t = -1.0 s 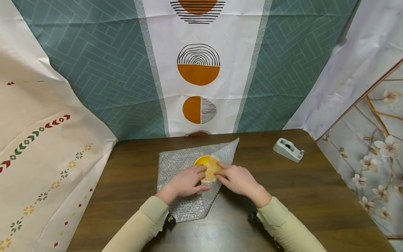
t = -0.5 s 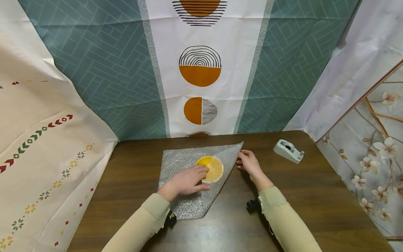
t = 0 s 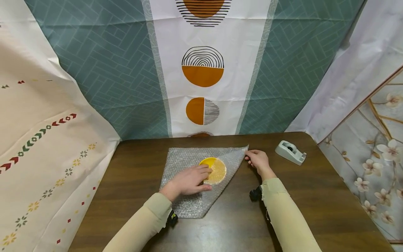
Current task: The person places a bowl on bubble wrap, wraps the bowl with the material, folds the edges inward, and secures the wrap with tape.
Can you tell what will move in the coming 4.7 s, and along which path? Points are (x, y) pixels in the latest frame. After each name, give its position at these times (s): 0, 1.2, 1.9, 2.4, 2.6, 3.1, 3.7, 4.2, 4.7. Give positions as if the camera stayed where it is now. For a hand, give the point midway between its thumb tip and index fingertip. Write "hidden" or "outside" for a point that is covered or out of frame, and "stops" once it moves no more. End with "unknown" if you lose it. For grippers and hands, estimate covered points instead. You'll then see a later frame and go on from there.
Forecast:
right hand: (245, 152) (245, 154) (247, 154) (248, 151) (248, 151) (247, 153) (248, 150) (238, 153) (229, 159)

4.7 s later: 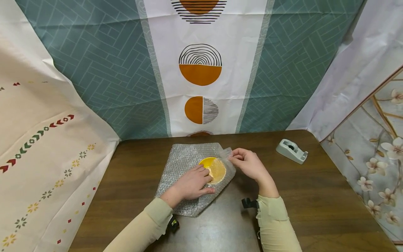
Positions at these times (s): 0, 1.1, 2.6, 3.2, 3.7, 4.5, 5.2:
left hand: (211, 187) (207, 184) (206, 186) (206, 185) (207, 185) (208, 184) (170, 161)
right hand: (228, 159) (222, 161) (208, 169) (208, 173) (209, 177) (214, 184) (215, 185)

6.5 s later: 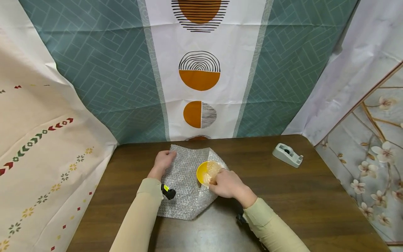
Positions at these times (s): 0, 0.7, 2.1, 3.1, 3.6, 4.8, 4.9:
clear bubble wrap sheet: (189, 182) (191, 182) (193, 184) (199, 186) stops
left hand: (172, 153) (175, 153) (192, 149) (200, 157) (201, 158) (206, 161) (206, 161)
right hand: (213, 189) (213, 188) (213, 188) (212, 189) (210, 188) (218, 178) (221, 175)

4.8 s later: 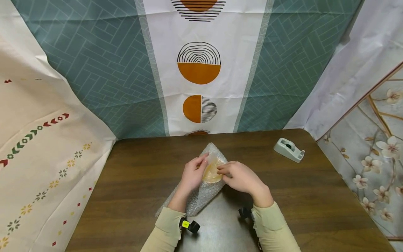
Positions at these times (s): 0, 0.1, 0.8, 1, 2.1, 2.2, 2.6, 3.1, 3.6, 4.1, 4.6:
left hand: (206, 157) (206, 157) (211, 161) (213, 164) (212, 179) (211, 178) (211, 179) (211, 179) (211, 178) (210, 177) (186, 175)
right hand: (218, 175) (221, 172) (227, 164) (223, 166) (218, 173) (218, 172) (214, 172) (215, 176) (214, 176) (212, 175) (209, 179)

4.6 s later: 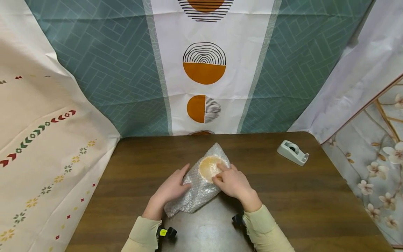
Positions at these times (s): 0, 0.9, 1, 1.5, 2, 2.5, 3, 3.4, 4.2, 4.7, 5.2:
clear bubble wrap sheet: (201, 182) (200, 182) (200, 182) (200, 182) (200, 181) (200, 180) (202, 179) (203, 178) (208, 172) (210, 170) (211, 167)
left hand: (188, 174) (173, 190) (171, 191) (166, 193) (169, 185) (166, 190) (170, 188) (175, 185) (189, 168) (195, 165) (201, 168)

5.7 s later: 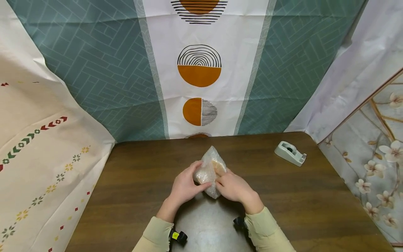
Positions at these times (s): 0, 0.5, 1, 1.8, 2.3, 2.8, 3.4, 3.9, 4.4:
left hand: (205, 173) (206, 173) (209, 182) (211, 183) (216, 179) (212, 176) (211, 178) (211, 178) (211, 175)
right hand: (212, 181) (213, 185) (218, 184) (218, 184) (222, 177) (303, 149) (302, 155) (299, 162) (298, 163)

